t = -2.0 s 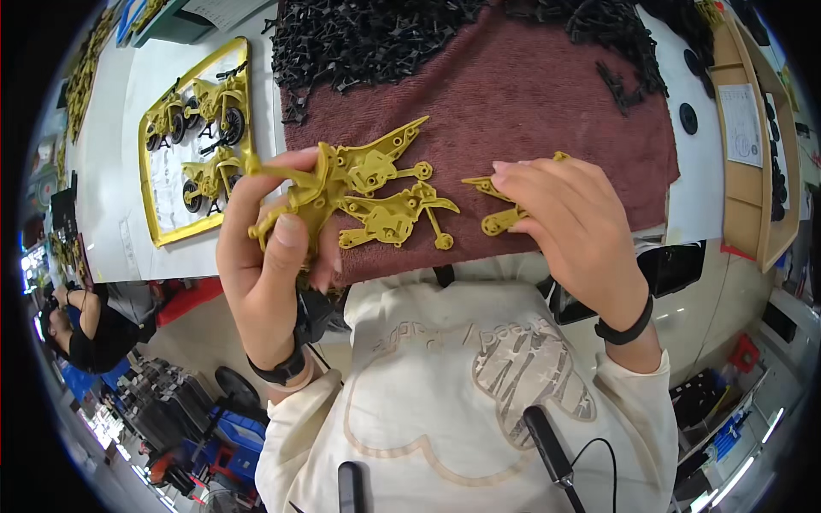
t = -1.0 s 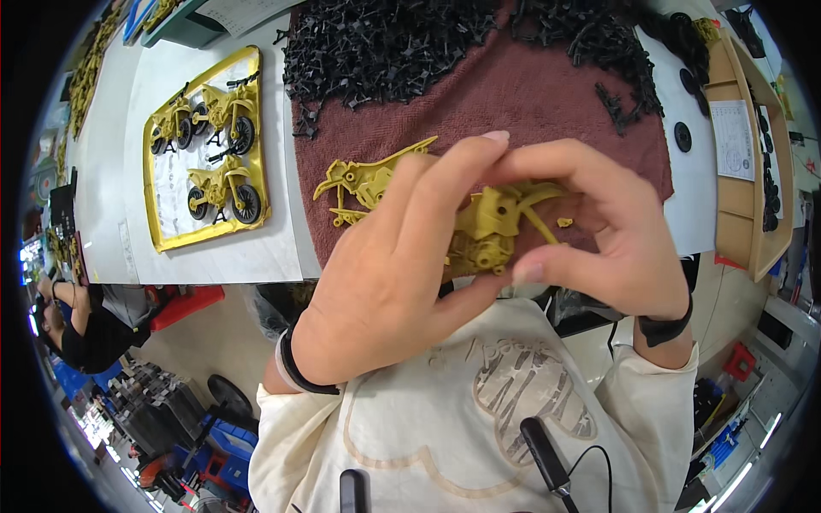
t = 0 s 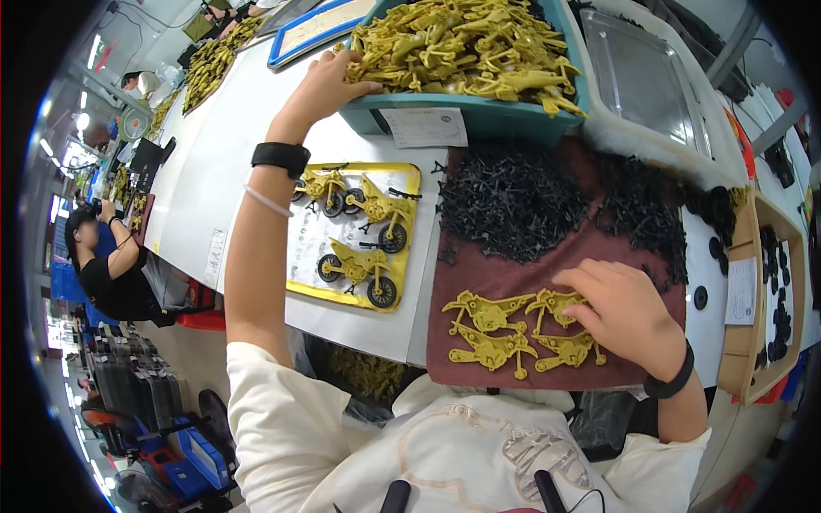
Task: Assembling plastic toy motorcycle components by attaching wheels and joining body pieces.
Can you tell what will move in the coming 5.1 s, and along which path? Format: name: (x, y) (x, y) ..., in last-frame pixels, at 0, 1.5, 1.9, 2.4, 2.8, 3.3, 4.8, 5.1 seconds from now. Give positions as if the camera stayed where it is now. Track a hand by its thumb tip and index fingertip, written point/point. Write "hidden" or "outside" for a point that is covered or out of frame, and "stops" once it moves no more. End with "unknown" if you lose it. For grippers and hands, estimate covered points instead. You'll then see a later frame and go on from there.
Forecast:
bunch of yellow body pieces: hidden hidden (363, 11) outside (384, 38) (387, 36) (552, 311) (542, 326)
yellow motorcycle body half: hidden hidden hidden hidden hidden hidden (592, 319) (618, 357)
left hand: (379, 86)/(357, 58) (371, 36)/(355, 43) (379, 28)/(366, 33) outside (430, 26)/(395, 20) (408, 34)/(397, 33) (542, 356)/(557, 300) (523, 359)/(544, 314)
right hand: (574, 313)/(567, 286) (625, 302)/(621, 279) (620, 301)/(616, 278) (623, 302)/(620, 281) (621, 307)/(618, 284) (621, 306)/(620, 286) (597, 337)/(603, 303) (625, 356)/(641, 332)

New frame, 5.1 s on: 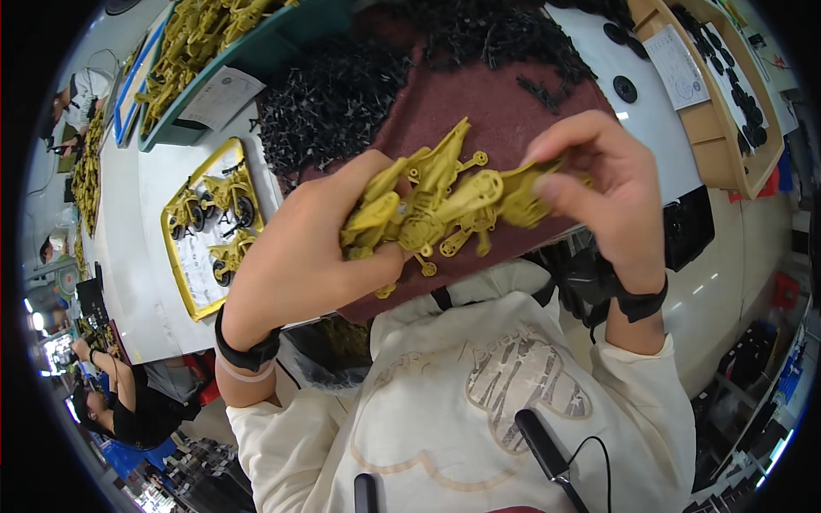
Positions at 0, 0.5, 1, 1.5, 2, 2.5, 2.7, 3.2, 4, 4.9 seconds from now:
bunch of yellow body pieces: (391, 208) (395, 171) (440, 195) (426, 172) (250, 126) (118, 92) (153, 44) (168, 83) hidden hidden
yellow motorcycle body half: (520, 195) (566, 177) (568, 181) (570, 185) stops
yellow motorcycle body half: hidden hidden (505, 193) (517, 179) (549, 137) (525, 153) (527, 153) (535, 146) stops
left hand: (389, 257)/(389, 192) (409, 220)/(403, 172) (473, 249)/(466, 184) (491, 245)/(453, 168) (293, 159)/(285, 94) (129, 54)/(121, 55) (175, 18)/(150, 35) (193, 33)/(179, 36) outside/(235, 21) (465, 367)/(463, 271)
right hand: (533, 189)/(534, 148) (588, 167)/(582, 143) (516, 235)/(510, 157) (552, 165)/(531, 112) (567, 120)/(541, 119) (547, 155)/(511, 137) (562, 156)/(534, 132) (575, 145)/(557, 123) (580, 180)/(570, 152) (493, 361)/(493, 335)

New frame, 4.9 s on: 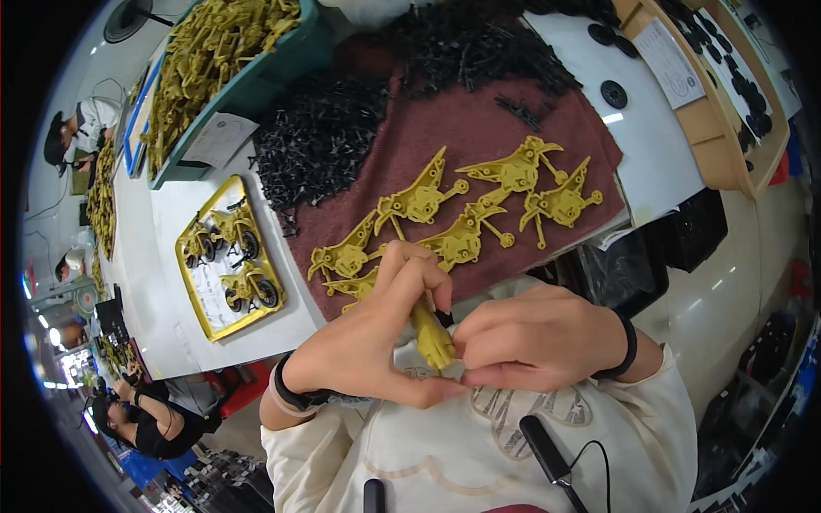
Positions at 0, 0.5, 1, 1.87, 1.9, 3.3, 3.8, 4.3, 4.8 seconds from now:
yellow motorcycle body half: (437, 336) (453, 350) (526, 318) (647, 152) (648, 157) (585, 131) stops
yellow motorcycle body half: (426, 341) (439, 355) (401, 378) (326, 301) (328, 298) (643, 169) (627, 177) (620, 173) (620, 173)
left hand: (449, 391)/(444, 302) (447, 396)/(489, 302) (418, 420)/(473, 322) (352, 304)/(337, 307) (352, 294)/(340, 305) (472, 250)/(423, 180) (396, 295)/(368, 211) (186, 119)/(155, 109) (121, 146)/(118, 143)
right hand: (473, 386)/(468, 365) (491, 392)/(495, 386) (558, 337)/(573, 332) (682, 151)/(668, 126) (682, 158)/(669, 133) (671, 159)/(663, 146) (662, 164)/(664, 143) (660, 158)/(660, 139) (653, 139)/(646, 124)

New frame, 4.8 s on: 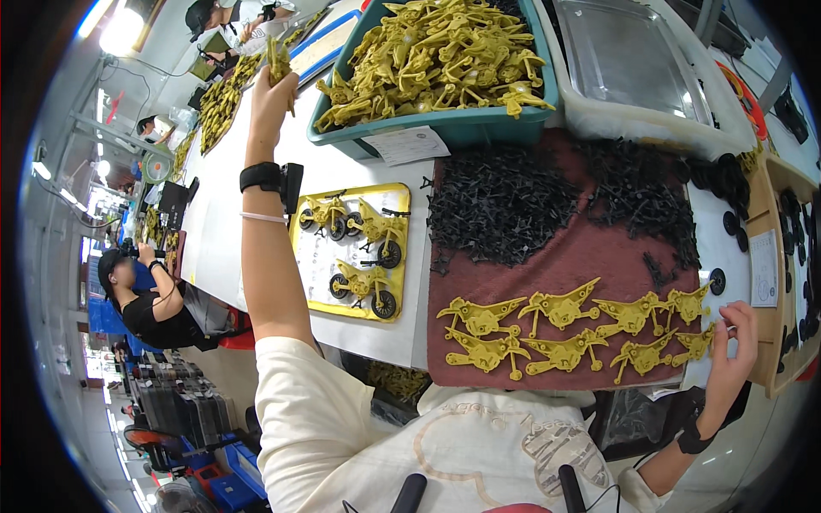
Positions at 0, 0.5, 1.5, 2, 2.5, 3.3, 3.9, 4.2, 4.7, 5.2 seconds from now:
handful of yellow body pieces: (278, 64) (304, 72) (403, 21) (509, 27) (528, 50) (432, 22) (428, 17) (398, 47) (347, 66) (600, 217)
left hand: (296, 75)/(292, 68) (324, 74)/(310, 86) (430, 42)/(407, 46) (526, 53)/(497, 42) (532, 77)/(507, 63) (440, 43)/(425, 33) (458, 40)/(449, 43) (403, 39)/(415, 10) (294, 63)/(329, 39) (579, 302)/(648, 193)
right hand: (726, 326)/(728, 314) (719, 330)/(721, 319) (716, 329)/(717, 321) (715, 330)/(716, 324) (713, 336)/(714, 330) (718, 335)/(717, 331) (719, 340)/(719, 336) (709, 327)/(709, 320) (686, 324)/(687, 317) (623, 366)/(677, 256)

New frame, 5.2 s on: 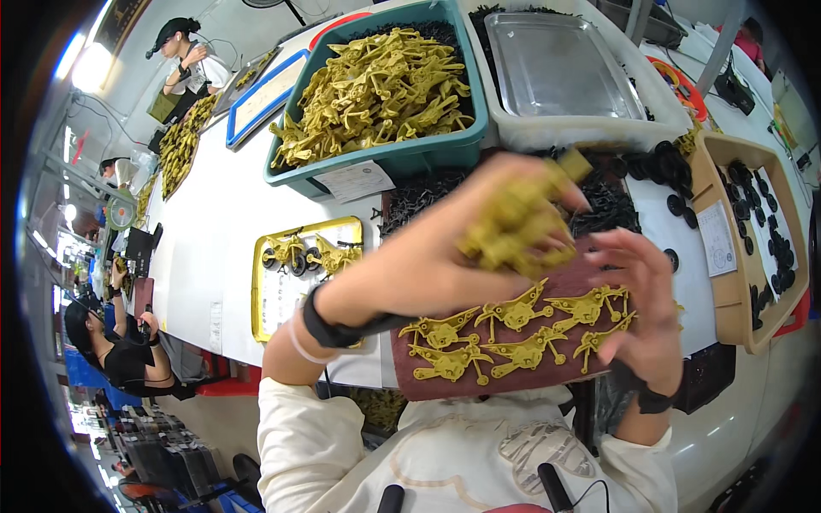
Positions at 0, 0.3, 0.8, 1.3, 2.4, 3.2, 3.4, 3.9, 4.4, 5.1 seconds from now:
handful of yellow body pieces: (523, 218) (624, 308) (636, 307) (779, 199) hidden hidden hidden hidden hidden hidden
black toy wheel: (671, 260) (671, 260) (671, 260) (671, 260) (671, 260) (671, 260) (675, 268) (686, 281) (698, 323) (696, 345)
left hand: (518, 295)/(565, 189) (598, 341)/(632, 268) (615, 391)/(624, 268) (481, 335)/(507, 238) (321, 353)/(322, 309) (431, 358)/(434, 312) (431, 355)/(435, 311) (587, 279)/(597, 265) (682, 208)/(694, 184) (672, 236)/(676, 210)
right hand: (577, 349)/(612, 241) (575, 317)/(574, 233) (563, 344)/(555, 287) (765, 210)/(761, 165) (726, 127)/(720, 107) (681, 276)/(672, 246) (678, 281)/(675, 255) (686, 292)/(690, 267) (692, 339)/(702, 314) (686, 360)/(698, 334)

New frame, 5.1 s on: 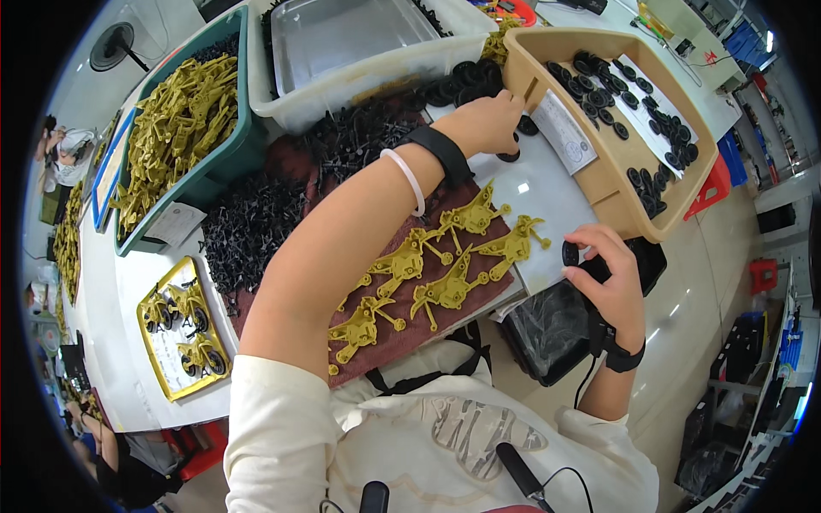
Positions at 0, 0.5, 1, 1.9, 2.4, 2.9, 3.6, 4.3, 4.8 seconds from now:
black toy wheel: (571, 254) (558, 238) (546, 236) (560, 248) (557, 249) (558, 245) (558, 245) (558, 245) hidden
black toy wheel: hidden (506, 128) (508, 110) (490, 277) (509, 255) (500, 262) (500, 262) hidden hidden
black toy wheel: (508, 154) (508, 154) (508, 154) (508, 154) (508, 154) (508, 154) (534, 186) (467, 293) (458, 288)
black toy wheel: (487, 123) (487, 123) (487, 123) (487, 123) (487, 123) (487, 123) (498, 134) (353, 338) (317, 338)
left hand: (510, 147)/(508, 118) (508, 145)/(503, 120) (510, 126)/(502, 98) (492, 297)/(489, 261) (504, 275)/(504, 246) (477, 295)/(479, 262) (489, 149)/(491, 136) (360, 355)/(358, 326) (324, 345)/(324, 314)
right hand: (571, 273)/(573, 241) (559, 256)/(562, 225) (545, 251)/(550, 225) (552, 257)/(568, 236) (548, 259)/(565, 238) (563, 235)/(566, 203) (531, 191)/(528, 170) (490, 311)/(471, 286) (493, 299)/(467, 268)

